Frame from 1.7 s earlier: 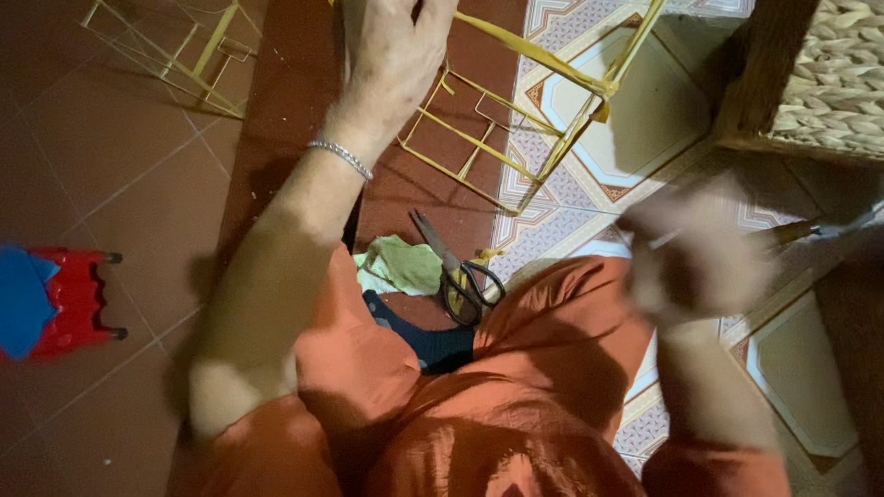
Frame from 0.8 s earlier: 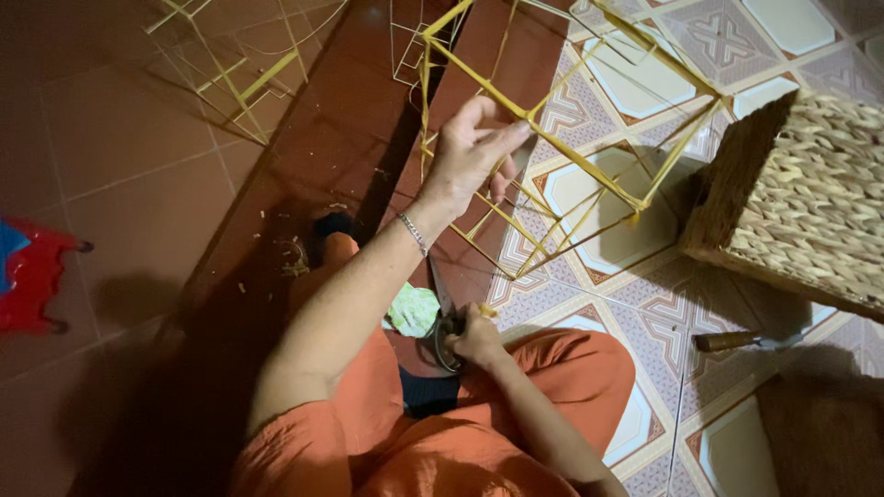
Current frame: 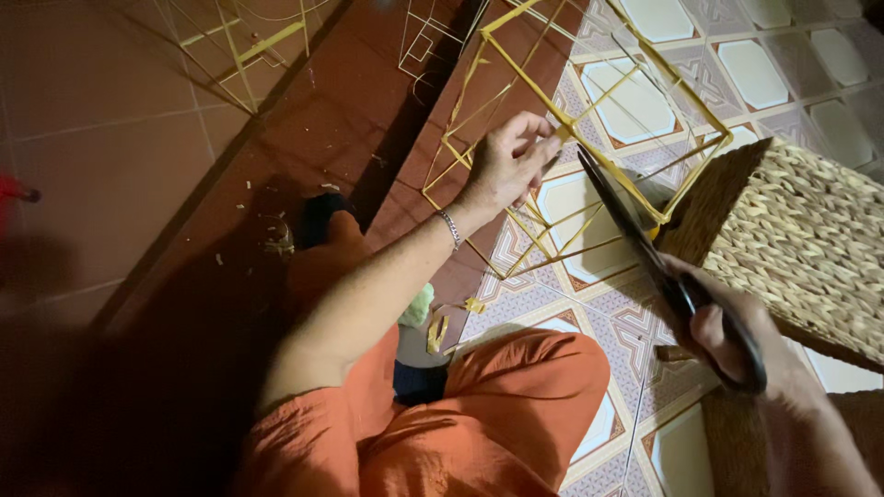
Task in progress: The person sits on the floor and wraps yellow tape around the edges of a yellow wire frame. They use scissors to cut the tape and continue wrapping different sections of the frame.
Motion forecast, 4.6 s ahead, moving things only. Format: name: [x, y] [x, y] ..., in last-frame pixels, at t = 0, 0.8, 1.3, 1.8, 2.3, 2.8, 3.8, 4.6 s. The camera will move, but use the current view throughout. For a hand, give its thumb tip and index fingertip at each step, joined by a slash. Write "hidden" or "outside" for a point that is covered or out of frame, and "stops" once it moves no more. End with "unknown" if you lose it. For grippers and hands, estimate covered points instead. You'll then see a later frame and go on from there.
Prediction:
yellow wire box frame: [573, 127] [565, 135] [583, 156] [583, 156] [583, 156] [569, 182] [521, 195] [542, 208]
black-handled scissors: [666, 276] [649, 197] [650, 252] [666, 347] [599, 401] [620, 394] stops
roll of yellow tape: [544, 163] [547, 196] [519, 226] hidden hidden hidden [513, 211] [463, 232]
left hand: [555, 142]/[550, 142] [552, 153]/[549, 155] [545, 198]/[539, 197] [481, 243]/[472, 240] [490, 243]/[508, 252] [508, 217]/[510, 223] [529, 187]/[528, 184] [476, 216]/[474, 215]
right hand: [702, 315]/[669, 265] [695, 233]/[656, 221] [656, 278]/[657, 249] [663, 358]/[667, 340] [586, 416]/[610, 408] [604, 356]/[613, 353] [500, 286]/[504, 281] [593, 269]/[572, 267]

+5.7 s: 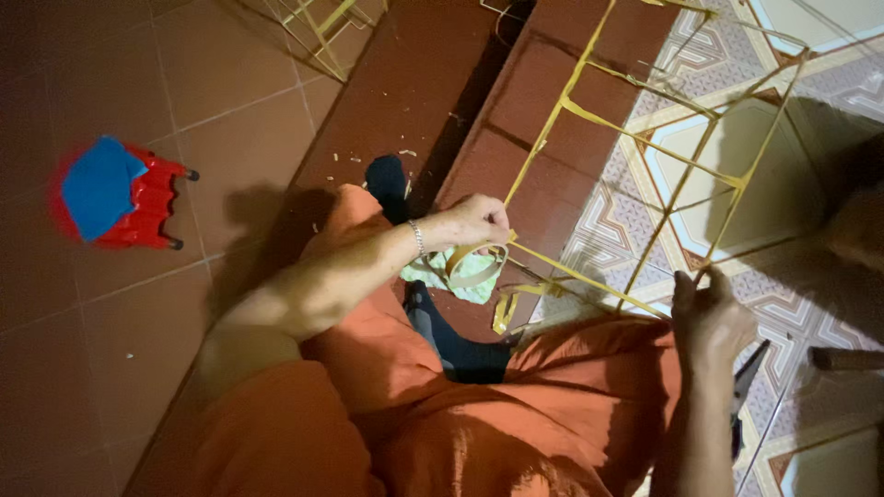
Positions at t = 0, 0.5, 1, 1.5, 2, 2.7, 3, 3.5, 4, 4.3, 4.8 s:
yellow wire box frame: [663, 159] [643, 153] [668, 131] [685, 158] [695, 181] stops
roll of yellow tape: [477, 262] [484, 250] [543, 272] [547, 276] [597, 256] [554, 232] [510, 238] [503, 276] [509, 315] [514, 310] [552, 241]
crumpled yellow tape strip: [514, 301] [514, 301] [514, 301] [514, 301] [619, 270] [554, 276] [567, 272] [572, 283] [555, 277] [555, 281] [564, 299]
left hand: [507, 237]/[501, 236] [501, 231]/[496, 230] [553, 260]/[551, 256] [561, 270]/[555, 267] [600, 228]/[598, 221] [566, 205]/[562, 201] [514, 213]/[509, 212] [497, 250]/[498, 250] [521, 278]/[520, 288] [522, 287]/[525, 290] [539, 281]/[554, 269]
right hand: [687, 275]/[708, 274] [692, 269]/[693, 264] [761, 225]/[775, 240] [654, 291]/[657, 289] [572, 293]/[571, 275] [567, 279]/[563, 275] [574, 286]/[576, 280] [580, 281]/[583, 266] [540, 298]/[554, 281] [539, 288]/[557, 284] [557, 279]/[570, 270]

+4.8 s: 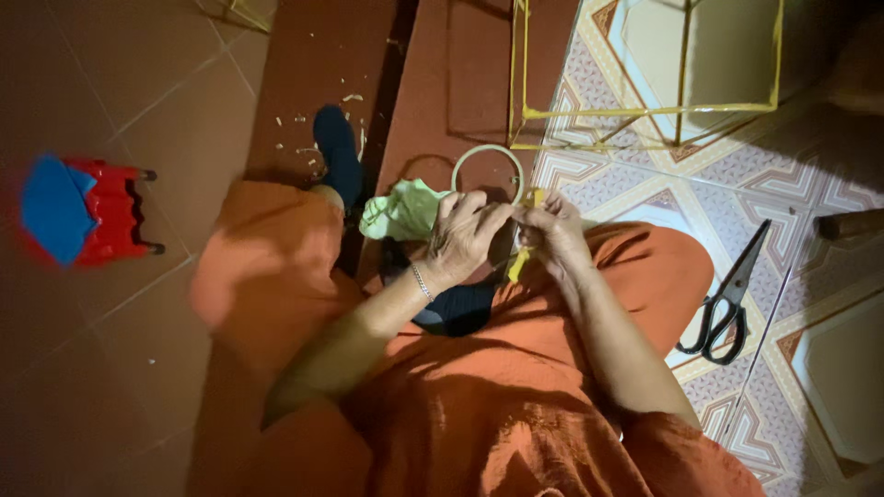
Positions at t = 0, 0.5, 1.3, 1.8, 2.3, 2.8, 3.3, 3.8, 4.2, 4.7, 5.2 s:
roll of yellow tape: [488, 179] [496, 235] [449, 216] [455, 219] [465, 224] stops
crumpled yellow tape strip: [528, 235] [527, 223] [578, 203] [555, 238] [542, 230] [504, 215] [506, 209] [520, 235] [531, 230] [528, 226] [558, 230]
left hand: [496, 222]/[508, 206] [497, 212]/[491, 195] [424, 196]/[425, 199] [513, 209]/[524, 208] [499, 198]/[500, 196] [429, 168]/[435, 169] [420, 194]/[424, 187] [434, 248]/[433, 247] [417, 248]/[419, 246] [401, 226]/[401, 222] [398, 208]/[397, 202]
right hand: [520, 214]/[532, 202] [511, 213]/[521, 199] [564, 182]/[558, 177] [559, 241]/[554, 228] [542, 239]/[538, 212] [547, 226]/[538, 218] [568, 201]/[568, 193] [562, 190]/[566, 189] [590, 180]/[594, 183] [607, 185]/[610, 183] [617, 221]/[627, 216]

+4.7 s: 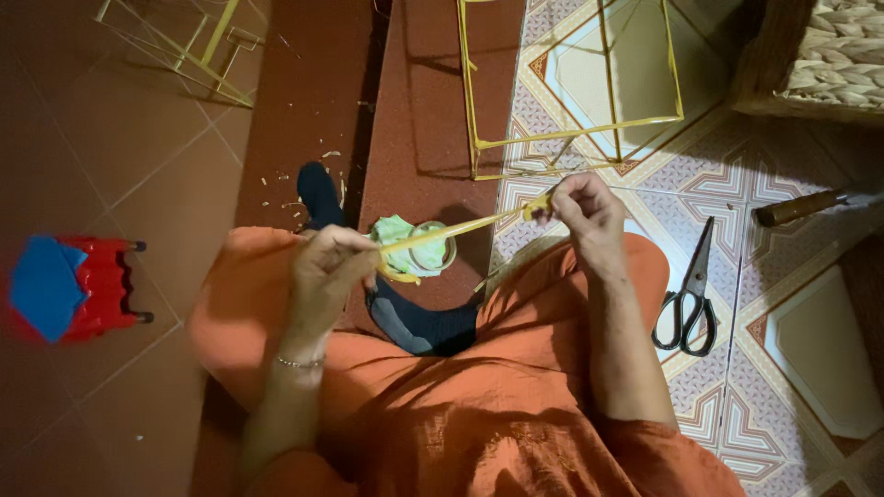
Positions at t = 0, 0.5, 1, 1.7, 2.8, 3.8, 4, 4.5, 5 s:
crumpled yellow tape strip: [453, 231] [459, 226] [462, 216] [449, 229] [436, 237] [389, 246] [391, 233] [348, 211] [339, 147]
left hand: [373, 255]/[372, 252] [364, 237]/[361, 232] [377, 240]/[375, 231] [357, 230]/[357, 226] [367, 241]/[377, 237] [379, 237]/[386, 228] [360, 233]/[367, 224] [325, 205]/[336, 194] [299, 122]/[300, 118]
right hand: [559, 197]/[561, 195] [566, 227]/[575, 221] [557, 232]/[575, 197] [553, 227]/[567, 190] [534, 225]/[522, 216] [534, 217]/[525, 216] [539, 207]/[530, 208] [521, 191]/[518, 193] [498, 216]/[500, 213]

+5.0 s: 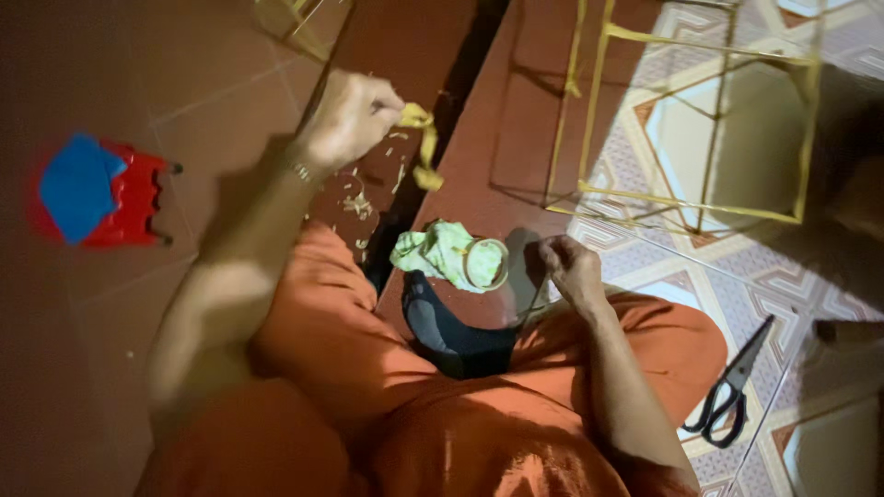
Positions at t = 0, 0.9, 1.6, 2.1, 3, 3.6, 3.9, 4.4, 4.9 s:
yellow wire box frame: [691, 97] [691, 97] [672, 112] [683, 134] [593, 124] [590, 127] [604, 132] [612, 128] [627, 131]
crumpled yellow tape strip: [424, 141] [361, 196] stops
left hand: [398, 107]/[399, 102] [326, 132]/[320, 136] [417, 177]/[417, 176] [508, 150]/[510, 155] [556, 164]/[543, 175] [569, 173]/[546, 182] [471, 86]/[452, 67] [444, 122]/[444, 117] [463, 158]/[463, 151]
right hand: [548, 249]/[549, 246] [543, 259]/[543, 254] [563, 216]/[576, 199] [663, 259]/[651, 284] [698, 252]/[676, 257] [716, 249]/[710, 234] [730, 253]/[716, 235] [758, 254]/[747, 239] [790, 253]/[782, 238]

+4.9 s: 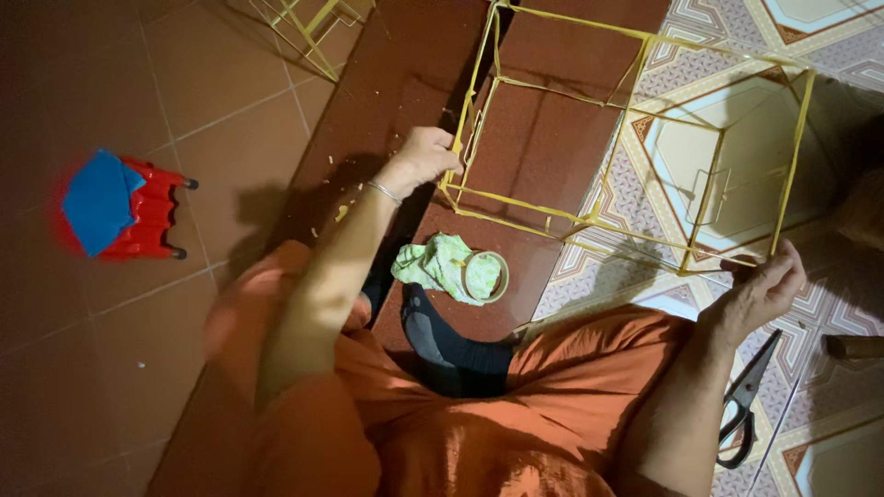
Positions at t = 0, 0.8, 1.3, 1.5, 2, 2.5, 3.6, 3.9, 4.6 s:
yellow wire box frame: [624, 138] [625, 137] [620, 136] [618, 137] [617, 123] [650, 142] [696, 121] [697, 124] [686, 129]
black-handled scissors: [742, 400] [742, 400] [742, 400] [742, 400] [742, 400] [742, 400] [753, 385] [721, 354] [491, 244]
left hand: [460, 166]/[460, 158] [439, 146]/[450, 156] [436, 160]/[435, 139] [437, 162]/[442, 152] [448, 165]/[446, 164] [497, 187]/[499, 188] [529, 182]/[537, 194] [539, 191]/[540, 191] [541, 194]/[538, 201]
right hand: [787, 262]/[781, 246] [784, 256]/[774, 246] [783, 256]/[775, 246] [783, 256]/[777, 245] [806, 222]/[805, 215] [834, 275]/[853, 267] [775, 389]/[781, 394] [812, 392]/[752, 375] [593, 265]/[551, 270]

